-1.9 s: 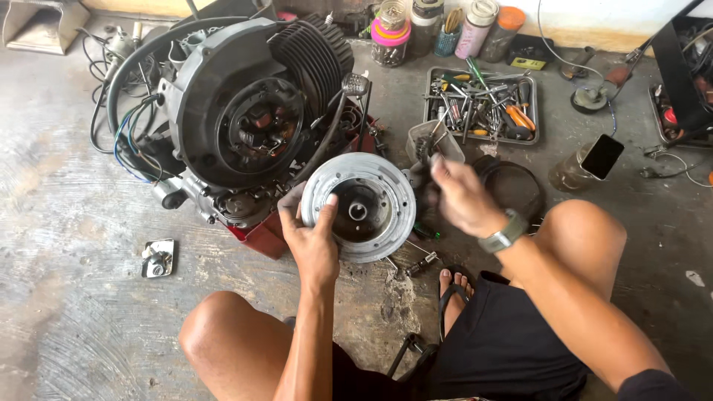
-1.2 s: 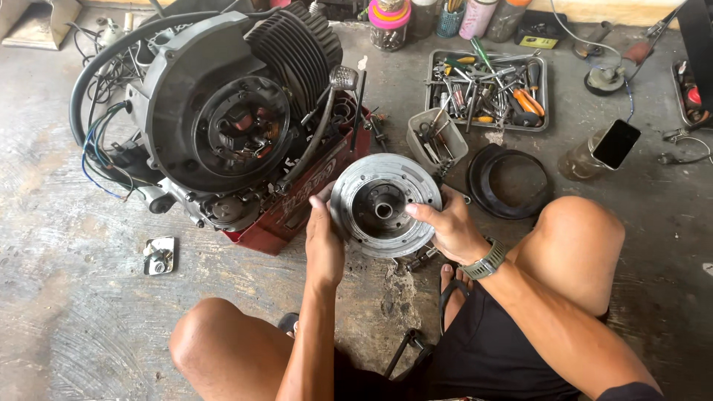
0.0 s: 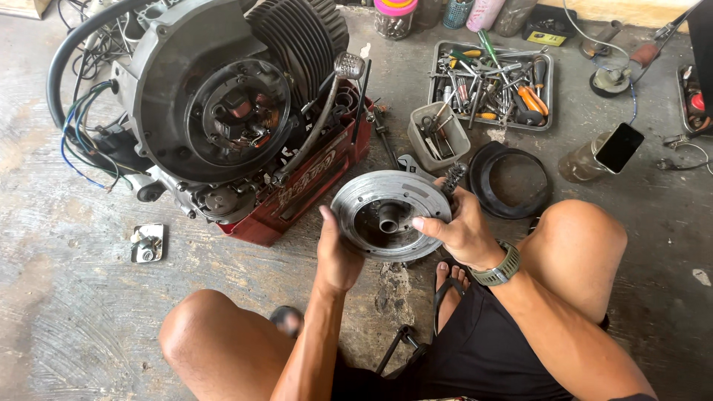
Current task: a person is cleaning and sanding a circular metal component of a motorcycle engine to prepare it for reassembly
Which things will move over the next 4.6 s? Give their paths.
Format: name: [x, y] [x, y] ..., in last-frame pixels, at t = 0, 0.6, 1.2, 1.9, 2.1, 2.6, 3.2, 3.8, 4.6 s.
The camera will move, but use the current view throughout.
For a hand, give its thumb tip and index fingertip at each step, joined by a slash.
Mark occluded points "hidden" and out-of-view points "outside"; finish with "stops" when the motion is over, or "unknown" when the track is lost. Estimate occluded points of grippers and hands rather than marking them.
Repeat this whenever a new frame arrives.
round silver metal flywheel: [391, 215] [368, 212] [354, 217] [357, 229] [358, 229] [357, 218] [362, 215] [359, 212] [352, 211]
small dark wire brush: [450, 184] [398, 205] [388, 210] [378, 199] [371, 195] [349, 206] [394, 198] [396, 204] [400, 211]
left hand: [321, 207]/[365, 187] [311, 200]/[347, 200] [298, 199]/[336, 208] [311, 198]/[347, 218] [315, 198]/[350, 217] [304, 196]/[336, 204] [292, 205]/[331, 186] [295, 205]/[330, 186] [296, 196]/[325, 189]
right hand: [416, 221]/[425, 204] [415, 223]/[402, 216] [407, 222]/[406, 225] [388, 208]/[389, 209] [386, 212]/[386, 206] [381, 204]/[373, 203] [420, 205]/[409, 200] [421, 208]/[410, 206] [422, 218]/[413, 214]

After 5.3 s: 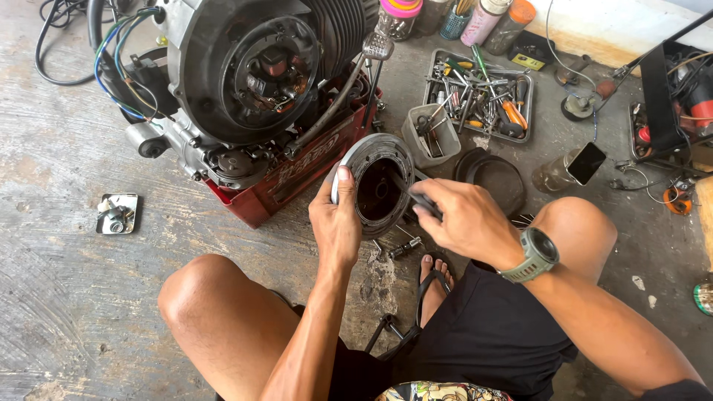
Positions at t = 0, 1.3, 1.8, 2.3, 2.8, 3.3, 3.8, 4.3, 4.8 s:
round silver metal flywheel: [377, 186] [364, 175] [363, 174] [359, 180] [362, 175] [359, 170] [359, 174] [351, 167] [345, 163]
small dark wire brush: [417, 197] [428, 178] [418, 194] [409, 201] [418, 173] [402, 197] [412, 171] [403, 205] [376, 221]
left hand: [346, 174]/[348, 167] [305, 163]/[334, 161] [306, 153]/[334, 157] [300, 159]/[331, 167] [300, 161]/[329, 162] [302, 156]/[331, 159] [302, 156]/[327, 159] [294, 158]/[319, 156] [294, 155]/[309, 153]
right hand: [421, 207]/[412, 194] [436, 194]/[433, 194] [431, 203]/[441, 207] [416, 204]/[425, 201] [420, 174]/[427, 170] [408, 196]/[417, 197] [411, 173]/[420, 169] [401, 206]/[406, 207] [384, 218]/[388, 222]

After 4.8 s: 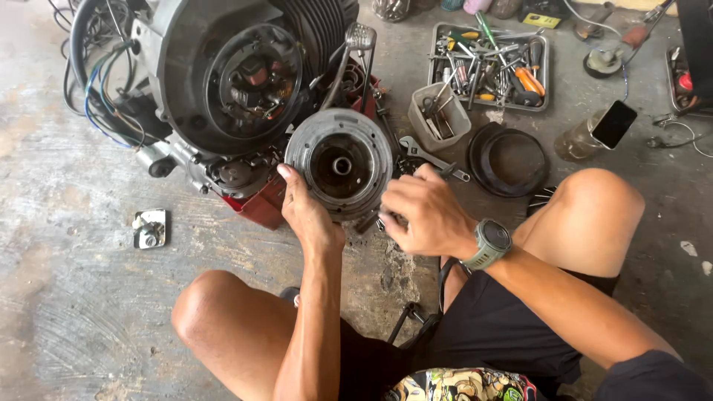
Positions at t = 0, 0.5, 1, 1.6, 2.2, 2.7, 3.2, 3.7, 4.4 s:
round silver metal flywheel: [339, 164] [339, 175] [345, 188] [363, 156] [354, 142] [354, 128] [373, 123] [382, 120] [392, 108]
small dark wire brush: [377, 217] [401, 199] [387, 204] hidden hidden hidden hidden hidden hidden
left hand: [286, 162]/[304, 156] [280, 167]/[302, 163] [301, 179]/[313, 181] [313, 125]/[339, 133] [270, 96]/[310, 137] [279, 102]/[327, 100] [306, 87]/[350, 119] [362, 117]/[321, 87] [401, 153]/[331, 78]
right hand: [384, 214]/[389, 217] [400, 204]/[401, 198] [387, 205]/[387, 202] [395, 118]/[357, 143] [377, 169]/[370, 116] [396, 152]/[371, 133] [431, 83]/[388, 95] [437, 66]/[398, 68] [453, 52]/[421, 63]

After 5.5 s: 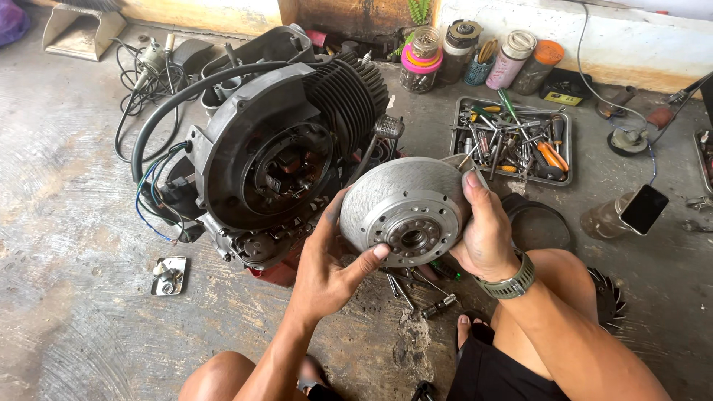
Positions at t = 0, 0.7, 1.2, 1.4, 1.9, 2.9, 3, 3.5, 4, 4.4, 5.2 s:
round silver metal flywheel: [403, 213] [394, 223] [374, 228] [372, 237] [371, 232] [355, 246] [355, 245] [372, 243] [370, 248] [374, 255] [384, 254]
long screwdriver with black and yellow handle: hidden hidden hidden hidden hidden [504, 157] [537, 147] [518, 242] [506, 286] [503, 304] [512, 219]
left hand: [385, 249]/[352, 186] [385, 260]/[346, 196] [369, 252]/[340, 207] [377, 257]/[355, 216] [380, 251]/[363, 215] [367, 254]/[337, 217] [362, 250]/[337, 215] [382, 263]/[361, 218] [381, 266]/[366, 227] [381, 266]/[366, 227] [394, 274]/[379, 229]
right hand: [467, 168]/[439, 168] [451, 170]/[418, 166] [424, 193]/[393, 202] [411, 216]/[401, 226] [433, 280]/[438, 273] [484, 214]/[476, 208] [485, 200]/[484, 190] [412, 255]/[421, 247] [399, 266]/[413, 261] [392, 268]/[400, 267] [414, 253]/[419, 247]

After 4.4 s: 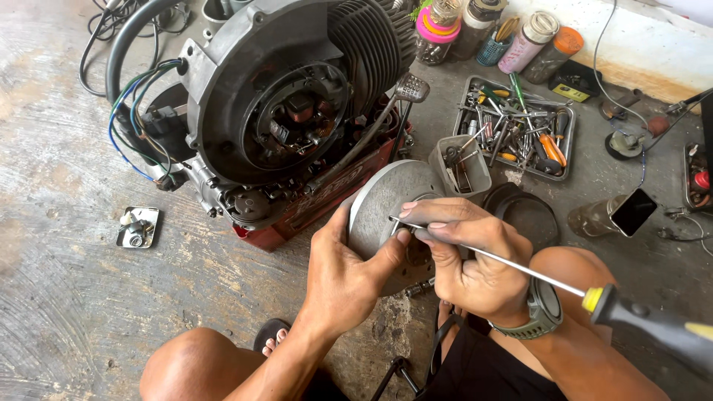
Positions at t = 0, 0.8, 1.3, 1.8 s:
round silver metal flywheel: [396, 221] [407, 221] [395, 216] [377, 224]
long screwdriver with black and yellow handle: [566, 287] [582, 192] [571, 249] [559, 187]
left hand: [405, 233]/[387, 189] [419, 243]/[402, 193] [406, 233]/[388, 182] [391, 249]/[373, 190]
right hand: [427, 235]/[439, 235] [453, 221]/[459, 215] [429, 217]/[433, 226] [414, 219]/[432, 218]

